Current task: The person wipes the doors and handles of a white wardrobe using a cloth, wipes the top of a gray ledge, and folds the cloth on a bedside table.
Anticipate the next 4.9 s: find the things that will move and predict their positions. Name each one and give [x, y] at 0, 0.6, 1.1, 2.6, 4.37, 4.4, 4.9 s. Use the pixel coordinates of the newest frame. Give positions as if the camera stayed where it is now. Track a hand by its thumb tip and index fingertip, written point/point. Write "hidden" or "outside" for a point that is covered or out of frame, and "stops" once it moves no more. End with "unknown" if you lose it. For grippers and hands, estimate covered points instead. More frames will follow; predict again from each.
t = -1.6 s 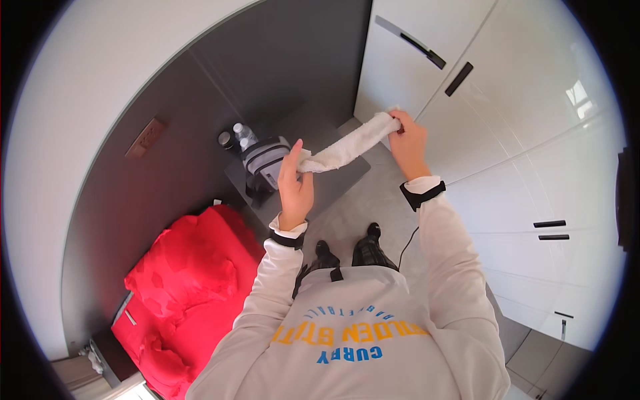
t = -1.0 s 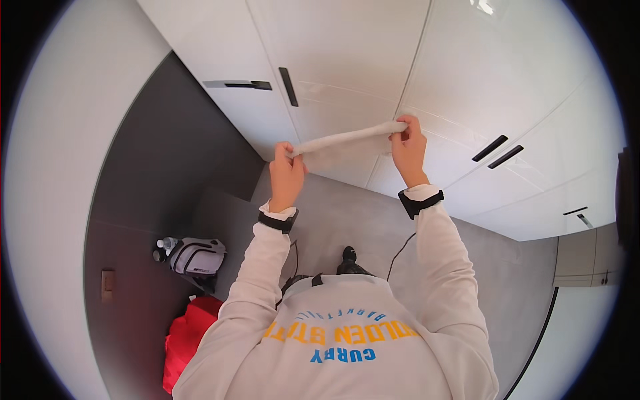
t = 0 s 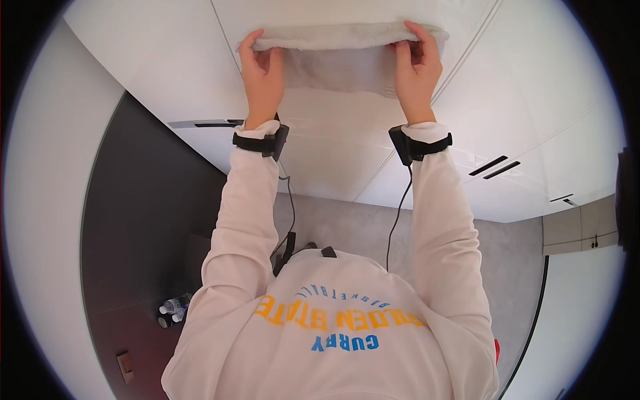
light gray cloth: [342, 55] [291, 73] [340, 95] [336, 106] [385, 120] [391, 120] [363, 98]
left hand: [281, 53]/[263, 36] [244, 90]/[239, 91] [313, 109]/[305, 94] [308, 121]/[294, 105] [357, 144]/[352, 137] [367, 146]/[364, 139] [313, 98]/[309, 86]
right hand: [400, 46]/[406, 29] [313, 68]/[310, 62] [361, 88]/[357, 84] [366, 104]/[360, 88] [402, 113]/[404, 108] [409, 111]/[412, 106] [402, 98]/[408, 94]

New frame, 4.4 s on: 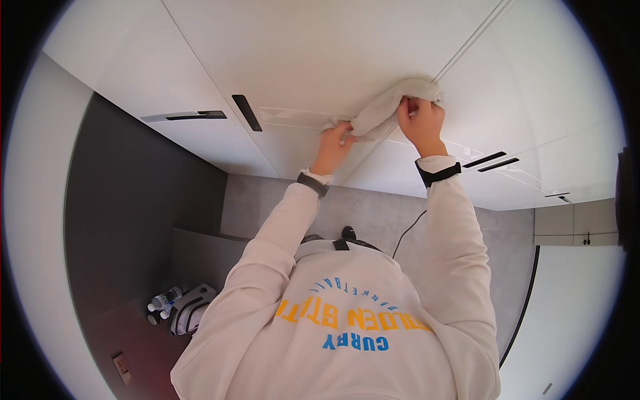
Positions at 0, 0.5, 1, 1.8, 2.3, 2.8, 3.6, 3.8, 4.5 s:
light gray cloth: [380, 108] [347, 84] [349, 127] [413, 107] [408, 126] [432, 135] [451, 142] [470, 139] [456, 156]
left hand: [353, 135]/[349, 127] [290, 85]/[285, 71] [312, 120]/[312, 114] [373, 111]/[381, 88] [369, 132]/[385, 109] [402, 136]/[413, 123] [438, 138]/[446, 124] [459, 131]/[468, 115] [449, 153]/[461, 142]
right hand: [400, 100]/[404, 95] [393, 85]/[400, 82] [386, 129]/[391, 124] [443, 120]/[463, 119] [425, 135]/[442, 133] [445, 141]/[460, 139] [449, 147]/[467, 145] [464, 142]/[488, 138] [451, 159]/[466, 155]

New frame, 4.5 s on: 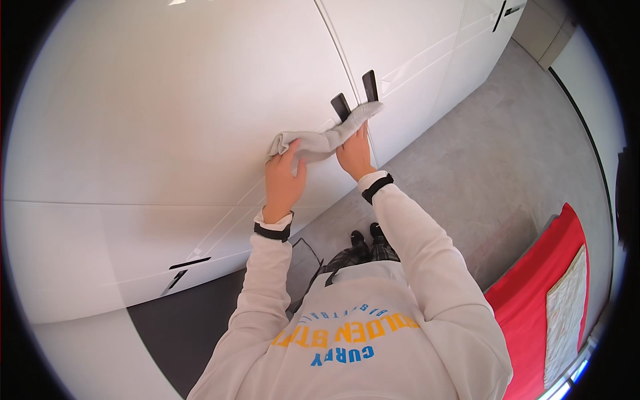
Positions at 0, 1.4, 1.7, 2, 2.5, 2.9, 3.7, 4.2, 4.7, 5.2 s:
light gray cloth: [325, 141] [363, 108] [380, 65] [395, 91] [387, 85] [371, 43] [444, 14] [442, 63] [444, 42] [432, 20]
left hand: [301, 161]/[299, 140] [339, 133]/[335, 111] [357, 95]/[348, 71] [375, 113]/[370, 97] [369, 113]/[361, 91] [361, 90]/[342, 63] [429, 58]/[421, 33] [430, 78]/[429, 62] [427, 63]/[425, 47] [388, 43]/[388, 34]
right hand: [336, 139]/[347, 115] [376, 102]/[387, 82] [383, 55]/[401, 30] [405, 87]/[416, 71] [401, 79]/[413, 60] [377, 37]/outside [438, 1]/outside [442, 56]/[450, 51] [454, 35]/[465, 24] [454, 4]/outside

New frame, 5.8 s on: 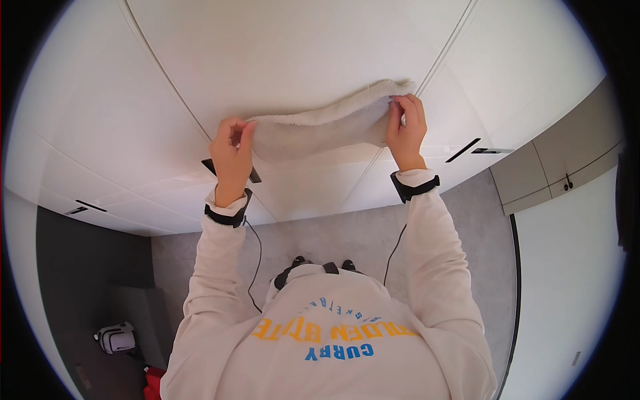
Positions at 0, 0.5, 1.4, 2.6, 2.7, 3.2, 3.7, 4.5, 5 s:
light gray cloth: [320, 130] [387, 155] [339, 128] [400, 146] [399, 151] [376, 137] [358, 115] [407, 137] [374, 133]
left hand: [253, 125]/[245, 124] [355, 151]/[355, 147] [298, 124]/[295, 105] [344, 111]/[335, 108] [339, 111]/[332, 110] [298, 120]/[292, 116] [278, 113]/[271, 111] [351, 129]/[352, 112] [306, 106]/[305, 100]
right hand: [395, 104]/[395, 97] [429, 130]/[430, 123] [382, 121]/[383, 110] [458, 132]/[454, 133] [457, 130]/[453, 136] [448, 114]/[442, 125] [430, 108]/[431, 106] [460, 148]/[466, 136] [438, 119]/[438, 134]

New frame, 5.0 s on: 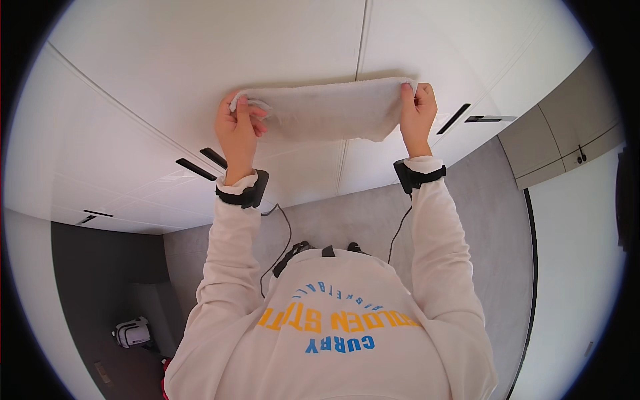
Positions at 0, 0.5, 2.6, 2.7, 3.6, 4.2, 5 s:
light gray cloth: [325, 110] [378, 117] [337, 81] [328, 81] [364, 89] [393, 137] [389, 84]
left hand: [244, 96]/[248, 91] [373, 118]/[369, 86] [287, 94]/[268, 71] [278, 96]/[258, 74] [314, 102]/[301, 79] [370, 141]/[378, 127] [344, 113]/[338, 87]
right hand: [405, 84]/[409, 101] [410, 114]/[402, 107] [398, 75]/[414, 62] [388, 74]/[405, 59] [400, 77]/[420, 67] [408, 140]/[416, 136] [401, 77]/[434, 62]

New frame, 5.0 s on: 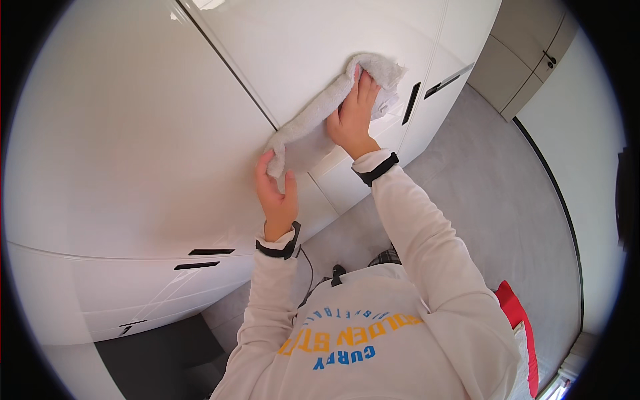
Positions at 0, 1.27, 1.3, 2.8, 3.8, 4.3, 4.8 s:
light gray cloth: [318, 118] [435, 66] [436, 67] [439, 70] [446, 41] [449, 31] [451, 39]
left hand: [289, 171]/[271, 150] [421, 87]/[416, 72] [420, 88]/[415, 73] [438, 74]/[431, 63] [444, 55]/[435, 51] [459, 46]/[447, 30] [460, 50]/[455, 35]
right hand: [329, 101]/[355, 66] [437, 66]/[451, 47] [438, 66]/[450, 47] [437, 67]/[436, 54] [447, 42]/[446, 19] [451, 36]/[436, 19] [460, 51]/[444, 41]

